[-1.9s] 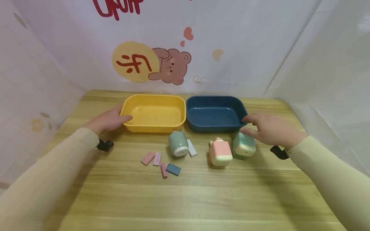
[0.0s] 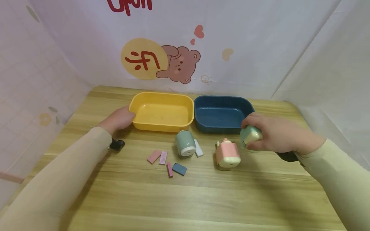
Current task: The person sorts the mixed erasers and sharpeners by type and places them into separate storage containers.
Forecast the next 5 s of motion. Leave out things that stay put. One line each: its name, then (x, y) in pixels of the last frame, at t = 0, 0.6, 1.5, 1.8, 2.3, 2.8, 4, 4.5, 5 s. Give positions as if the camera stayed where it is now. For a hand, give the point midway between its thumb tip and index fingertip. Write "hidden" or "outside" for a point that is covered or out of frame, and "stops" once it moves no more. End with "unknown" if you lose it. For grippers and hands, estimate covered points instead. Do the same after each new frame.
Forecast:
mint and cream pencil sharpener: (251, 137) (205, 106) (166, 99) (157, 105) (148, 113) (149, 114) (149, 114) (147, 114) (146, 115)
right hand: (246, 139) (201, 107) (159, 100) (151, 103) (144, 110) (145, 114) (146, 114) (144, 115) (141, 113)

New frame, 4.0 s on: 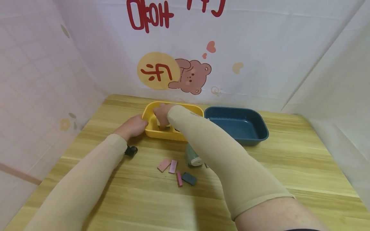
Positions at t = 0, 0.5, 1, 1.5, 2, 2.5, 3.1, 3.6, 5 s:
right hand: (158, 121) (157, 123) (154, 121) (153, 118) (169, 108) (212, 114) (231, 157) (231, 169) (232, 167)

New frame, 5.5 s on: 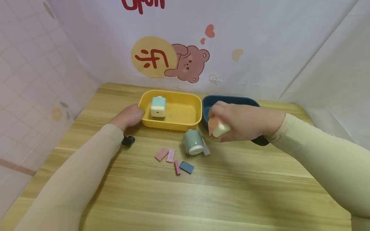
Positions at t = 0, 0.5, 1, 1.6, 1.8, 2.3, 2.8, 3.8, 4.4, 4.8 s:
pink and cream pencil sharpener: (219, 126) (187, 105) (174, 104) (169, 109) (169, 111) (170, 111) (170, 111) (172, 110) (174, 109) (176, 108)
right hand: (215, 131) (182, 107) (170, 103) (166, 109) (166, 110) (166, 111) (167, 110) (169, 108) (173, 107) (182, 118)

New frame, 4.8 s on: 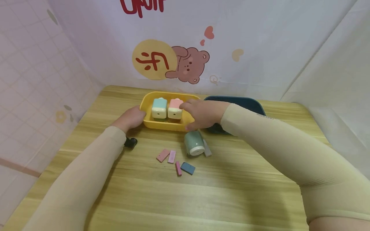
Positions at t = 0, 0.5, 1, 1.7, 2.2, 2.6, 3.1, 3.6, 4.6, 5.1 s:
right hand: (182, 119) (189, 131) (187, 137) (189, 141) (188, 141) (188, 141) (187, 141) (186, 141) (185, 143) (184, 143)

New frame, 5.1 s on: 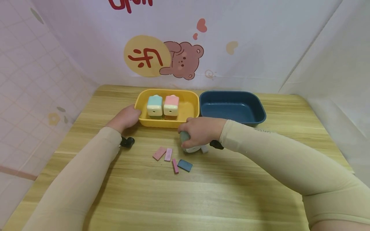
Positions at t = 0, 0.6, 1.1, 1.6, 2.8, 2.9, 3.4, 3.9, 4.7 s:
gray-green round pencil sharpener: (190, 141) (189, 141) (189, 141) (189, 140) (184, 98) (184, 98) (187, 107) stops
right hand: (180, 141) (180, 142) (180, 142) (182, 140) (177, 92) (178, 93) (182, 104) (185, 112) (185, 105)

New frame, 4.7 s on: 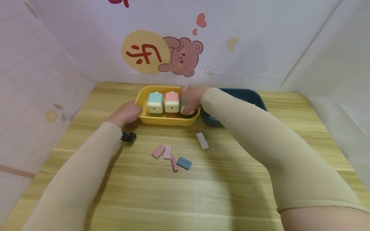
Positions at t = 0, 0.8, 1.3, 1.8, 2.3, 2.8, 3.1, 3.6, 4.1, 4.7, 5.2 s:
white eraser: (202, 141) (202, 141) (202, 141) (202, 141) (202, 141) (202, 141) (206, 142) (202, 144) (207, 133) (206, 122) (214, 109)
right hand: (184, 102) (264, 101) unknown

